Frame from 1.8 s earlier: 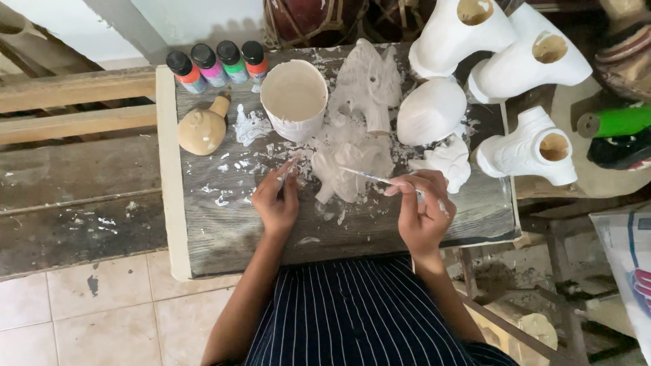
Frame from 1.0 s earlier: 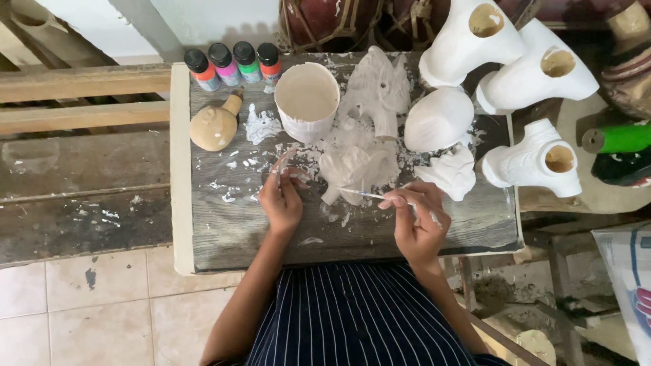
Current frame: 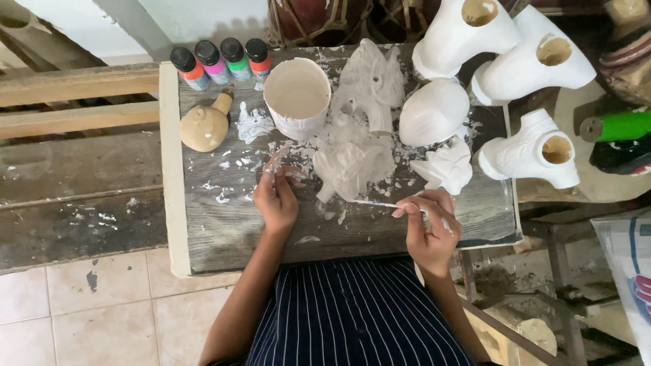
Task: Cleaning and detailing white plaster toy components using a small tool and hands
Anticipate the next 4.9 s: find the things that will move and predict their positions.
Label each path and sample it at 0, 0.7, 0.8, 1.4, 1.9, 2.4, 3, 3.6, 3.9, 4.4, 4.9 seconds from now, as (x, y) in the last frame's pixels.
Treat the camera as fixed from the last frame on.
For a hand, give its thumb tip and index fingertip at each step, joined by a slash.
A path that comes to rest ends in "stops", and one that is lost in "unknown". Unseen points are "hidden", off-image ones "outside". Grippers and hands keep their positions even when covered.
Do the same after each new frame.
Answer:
thin paintbrush: (395, 206) (404, 204) (405, 199) (407, 198) (407, 195) (412, 182) (419, 170) (422, 180) (417, 194) (431, 179) (425, 205)
left hand: (275, 169)/(282, 149) (276, 168)/(283, 151) (277, 168)/(284, 152) (279, 169)/(287, 154) (278, 169)/(285, 154) (280, 170)/(287, 157) (282, 169)/(291, 155) (287, 170)/(294, 159) stops
right hand: (409, 200)/(398, 205) (422, 199)/(409, 206) (426, 197)/(412, 203) (428, 193)/(416, 201) (429, 189)/(417, 197) (433, 177)/(420, 185) (442, 167)/(428, 175) (446, 184)/(432, 187) (435, 195)/(420, 199) (442, 179)/(426, 181) (441, 209)/(424, 205)

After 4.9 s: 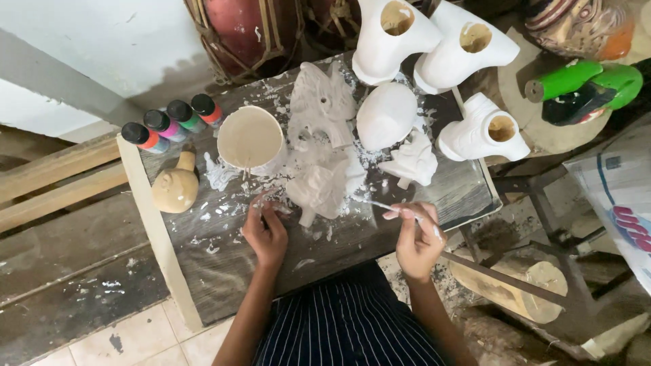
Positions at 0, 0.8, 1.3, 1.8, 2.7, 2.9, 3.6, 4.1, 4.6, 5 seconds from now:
thin paintbrush: (394, 209) (401, 206) (382, 221) (378, 192) (390, 208) (394, 200) (394, 197) (389, 210) (397, 184) (397, 193)
left hand: (262, 203)/(268, 192) (261, 204)/(268, 193) (261, 205)/(264, 193) (257, 205)/(262, 194) (248, 209)/(252, 195) stops
right hand: (409, 210)/(393, 210) (406, 203)/(394, 205) (396, 222)/(383, 225) (396, 194)/(384, 194) (400, 203)/(391, 206) (405, 196)/(396, 202) (405, 194)/(394, 196) (401, 209)/(390, 208) (407, 182)/(397, 182) (411, 192)/(401, 193)

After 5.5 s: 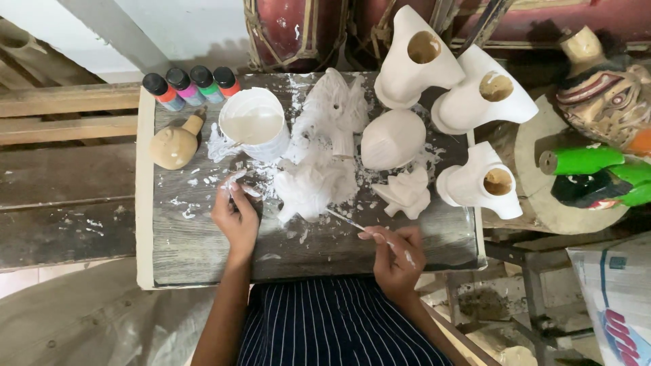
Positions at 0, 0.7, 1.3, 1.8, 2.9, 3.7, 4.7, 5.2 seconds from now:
thin paintbrush: (365, 230) (348, 239) (349, 237) (347, 229) (314, 234) (333, 221) (318, 239) (307, 244)
right hand: (378, 230)/(368, 226) (356, 241)/(348, 242) (354, 238)/(348, 237) (360, 231)/(349, 230) (321, 235)/(311, 232) (335, 215)/(328, 223) (324, 239)/(317, 238) (310, 247)/(305, 245)

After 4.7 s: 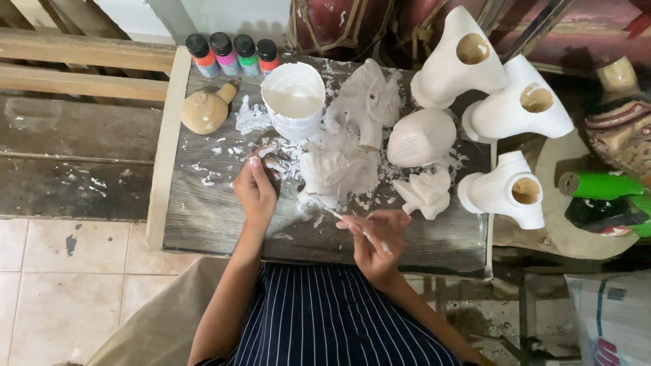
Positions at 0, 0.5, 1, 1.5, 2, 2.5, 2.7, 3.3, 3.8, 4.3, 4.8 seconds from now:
thin paintbrush: (346, 221) (335, 223) (343, 223) (400, 208) (396, 209) (402, 209) (402, 208) (408, 205) (398, 201) (381, 200) (371, 196)
small white puppet head with curled crest: (328, 174) (328, 174) (328, 174) (328, 174) (328, 174) (328, 174) (328, 174) (324, 179) (269, 188) (241, 166) (233, 158)
left hand: (248, 162)/(267, 153) (249, 161)/(268, 150) (249, 160)/(267, 149) (334, 222)/(277, 155) (335, 227)/(296, 153) (334, 223)/(296, 149) (332, 221)/(295, 150) (337, 225)/(286, 154) (297, 219)/(203, 188) (271, 194)/(174, 175) (270, 182)/(171, 165)
right hand: (352, 221)/(345, 220) (338, 227)/(333, 224) (350, 225)/(343, 225) (422, 219)/(410, 218) (417, 219)/(405, 215) (424, 219)/(410, 213) (425, 217)/(412, 213) (429, 212)/(416, 209) (423, 208)/(411, 207) (407, 204)/(397, 202) (396, 199)/(384, 197)

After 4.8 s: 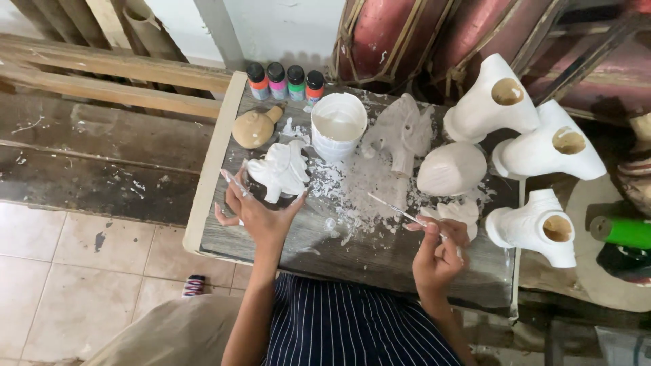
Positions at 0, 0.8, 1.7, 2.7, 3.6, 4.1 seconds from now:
thin paintbrush: (408, 217) (389, 201) (413, 191) (410, 81) (407, 89) (404, 90)
left hand: (310, 195)/(229, 171) (344, 218)/(311, 200) (359, 217)/(351, 199) (396, 180)/(392, 181) (394, 171)/(390, 176) (400, 177)/(392, 180)
right hand: (432, 221)/(420, 218) (402, 229)/(396, 217) (419, 226)/(412, 206) (415, 84)/(410, 86) (410, 81)/(408, 85) (407, 81)/(403, 87)

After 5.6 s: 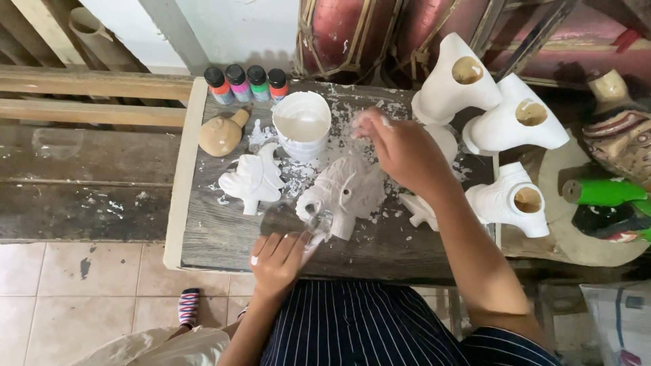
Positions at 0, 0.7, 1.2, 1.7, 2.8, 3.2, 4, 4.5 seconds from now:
thin paintbrush: (358, 132) (386, 189) (384, 187) (377, 186) (376, 181) (368, 187) (375, 159) (375, 175)
left hand: (311, 238)/(308, 236) (279, 232)/(282, 228) (282, 212)/(285, 201) (319, 222)/(293, 194) (310, 231)/(297, 171) (306, 232)/(298, 172) (307, 237)/(305, 179) (303, 238)/(301, 181)
right hand: (370, 132)/(364, 131) (416, 181)/(399, 187) (409, 188)/(391, 184) (412, 186)/(392, 186) (411, 179)/(391, 181) (396, 184)/(379, 187) (399, 160)/(384, 162) (401, 178)/(387, 178)

